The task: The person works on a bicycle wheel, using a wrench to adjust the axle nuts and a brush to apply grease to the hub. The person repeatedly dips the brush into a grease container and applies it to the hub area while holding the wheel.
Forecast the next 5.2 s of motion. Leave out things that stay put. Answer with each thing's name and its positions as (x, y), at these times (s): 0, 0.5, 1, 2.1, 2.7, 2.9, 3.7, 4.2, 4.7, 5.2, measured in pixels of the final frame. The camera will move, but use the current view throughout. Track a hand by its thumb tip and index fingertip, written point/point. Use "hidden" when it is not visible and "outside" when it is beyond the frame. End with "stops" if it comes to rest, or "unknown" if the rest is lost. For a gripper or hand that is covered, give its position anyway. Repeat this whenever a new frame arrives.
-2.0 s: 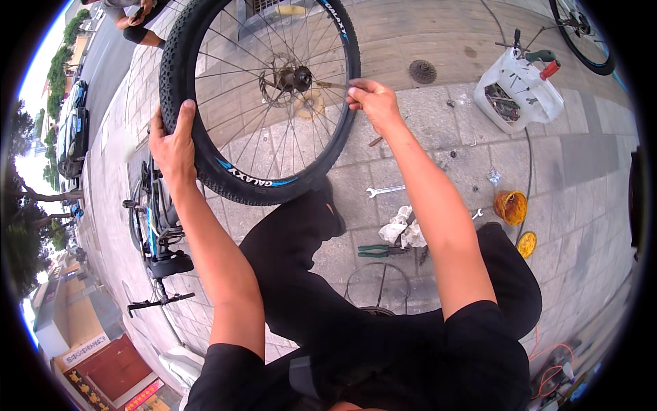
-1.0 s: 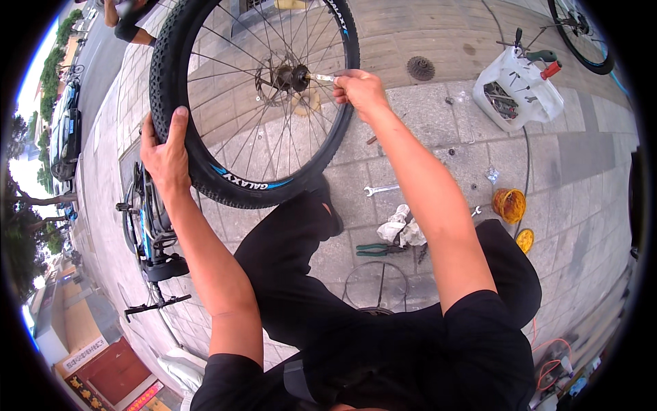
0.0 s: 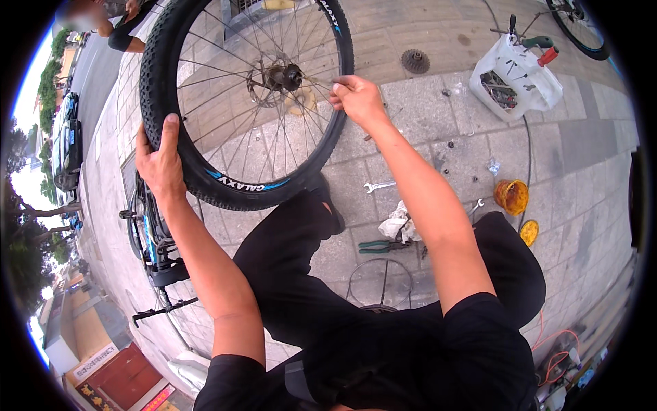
black bicycle wheel with disc rotor: (267, 82) (265, 82) (266, 83) (260, 79) (294, 81) (319, 80) (305, 121) (320, 142) (316, 142) (302, 124)
thin flat metal grease applicator: (322, 83) (309, 72) (304, 77) (390, 117) (499, 135) (550, 168) (516, 202) (466, 187) (408, 150) (521, 196)
left hand: (171, 117)/(157, 118) (165, 120)/(159, 121) (165, 121)/(160, 123) (154, 98)/(148, 112) (175, 136)/(143, 124) (155, 98)/(164, 97) (207, 37)/(201, 43) (223, 94)/(185, 55) (206, 129)/(181, 96) (161, 132)/(174, 115)
right hand: (335, 85)/(331, 83) (318, 73)/(316, 68) (315, 82)/(309, 75) (406, 134)/(403, 125) (500, 151)/(497, 139) (550, 194)/(550, 181) (519, 221)/(519, 213) (478, 202)/(472, 199) (424, 166)/(418, 165) (529, 202)/(527, 203)

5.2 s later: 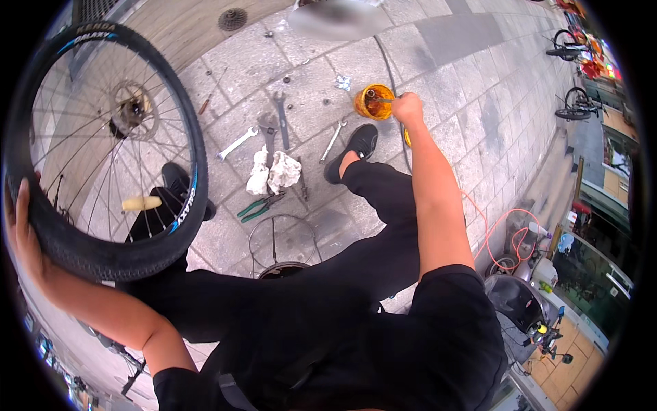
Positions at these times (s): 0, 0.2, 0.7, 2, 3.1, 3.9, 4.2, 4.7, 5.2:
black bicycle wheel with disc rotor: (119, 127) (126, 121) (123, 120) (110, 132) (101, 142) stops
thin flat metal grease applicator: (385, 101) (379, 103) hidden (346, 75) (141, 106) (148, 101) (147, 107) (138, 105) (149, 103)
right hand: (396, 102)/(396, 105) (388, 102)/(389, 103) (379, 100)/(381, 102) (364, 81)/(358, 81) (152, 100)/(152, 98) (157, 91)/(159, 91) (151, 107)/(153, 111) (141, 108)/(143, 113) (157, 100)/(154, 99)

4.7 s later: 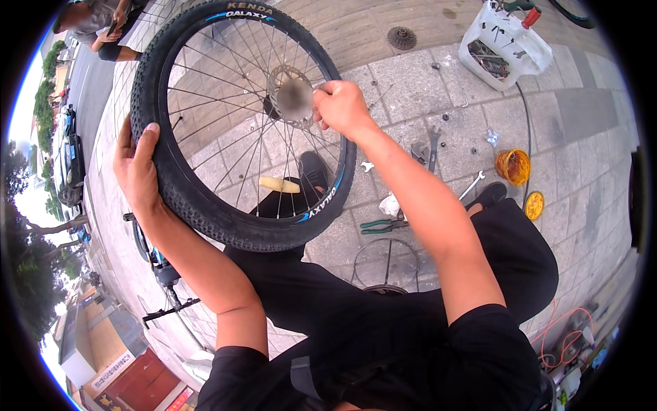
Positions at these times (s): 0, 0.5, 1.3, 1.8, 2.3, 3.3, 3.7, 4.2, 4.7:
right hand: (317, 94)/(315, 100) (334, 93)/(329, 91) (329, 79)/(323, 74) (338, 85)/(334, 82) (326, 77)/(326, 83) (328, 81)/(328, 83) (318, 78)/(316, 73) (327, 80)/(326, 75) (333, 72)/(333, 69)

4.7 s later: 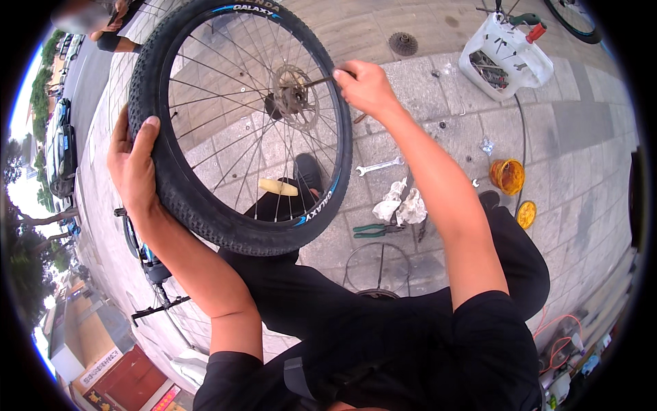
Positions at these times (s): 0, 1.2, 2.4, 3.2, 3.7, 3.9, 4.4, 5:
black bicycle wheel with disc rotor: (269, 108) (296, 125) (287, 73) (293, 62) (292, 63) (302, 64) (279, 71) (269, 72)
thin flat metal grease applicator: (322, 80) (542, 162) (525, 168) (511, 169) (503, 170) (515, 177) (429, 105) (327, 78)
left hand: (152, 119)/(138, 106) (162, 37)/(165, 51) (165, 90)/(154, 98) (155, 63)/(141, 77) (156, 68)/(137, 80) (173, 61)/(157, 70) (187, 68)/(153, 73) (171, 80)/(148, 88)
right hand: (337, 73)/(337, 71) (560, 178)/(549, 165) (533, 169)/(532, 171) (513, 171)/(511, 174) (509, 175)/(507, 175) (520, 188)/(518, 188) (446, 117)/(441, 117) (341, 81)/(337, 83)

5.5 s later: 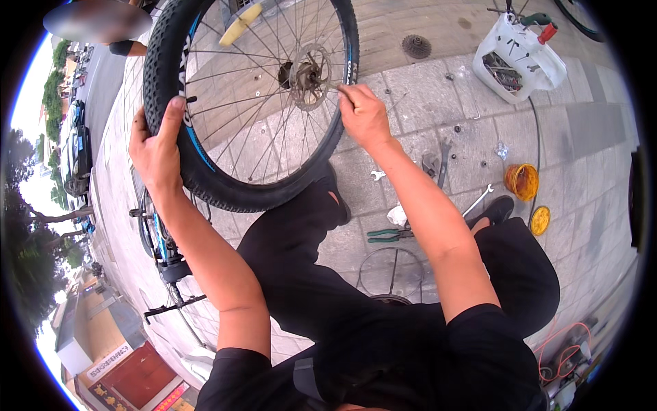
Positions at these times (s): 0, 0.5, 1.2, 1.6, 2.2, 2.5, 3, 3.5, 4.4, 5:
black bicycle wheel with disc rotor: (283, 80) (282, 80) (284, 78) (282, 79) (280, 81) (280, 80) (285, 77) (303, 83) (293, 58) (286, 86)
thin flat metal grease applicator: (333, 86) (328, 84) (315, 99) (324, 89) (317, 93) (322, 80) (346, 92) (403, 160) (412, 168) (366, 118)
left hand: (180, 97)/(161, 102) (171, 110)/(156, 112) (167, 113)/(154, 112) (164, 117)/(151, 118) (157, 123)/(146, 123) (159, 120)/(149, 120) (168, 110)/(156, 109) (245, 169)/(221, 166) (197, 108)/(175, 110) (160, 125)/(165, 129)
right hand: (343, 95)/(343, 86) (340, 92)/(339, 85) (324, 110)/(322, 103) (338, 95)/(335, 94) (332, 99)/(327, 102) (333, 85)/(331, 77) (361, 106)/(359, 97) (419, 173)/(416, 163) (428, 181)/(422, 174) (384, 127)/(377, 125)

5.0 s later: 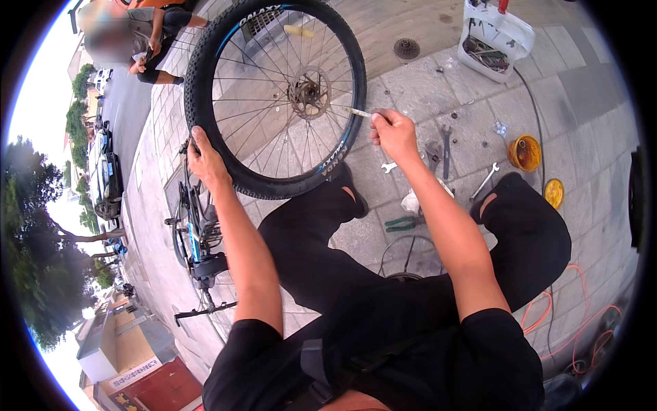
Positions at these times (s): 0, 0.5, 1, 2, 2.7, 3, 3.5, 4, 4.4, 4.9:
thin flat metal grease applicator: (359, 112) (330, 94) (328, 92) (334, 96) (330, 96) (331, 96) (345, 99) (335, 97) (342, 98) (341, 91)
right hand: (375, 116)/(370, 117) (340, 94)/(339, 93) (339, 92)/(337, 92) (343, 96)/(341, 95) (341, 100)/(341, 97) (342, 100)/(342, 97) (357, 100)/(354, 99) (345, 96)/(344, 100) (357, 98)/(354, 102) (354, 88)/(352, 91)

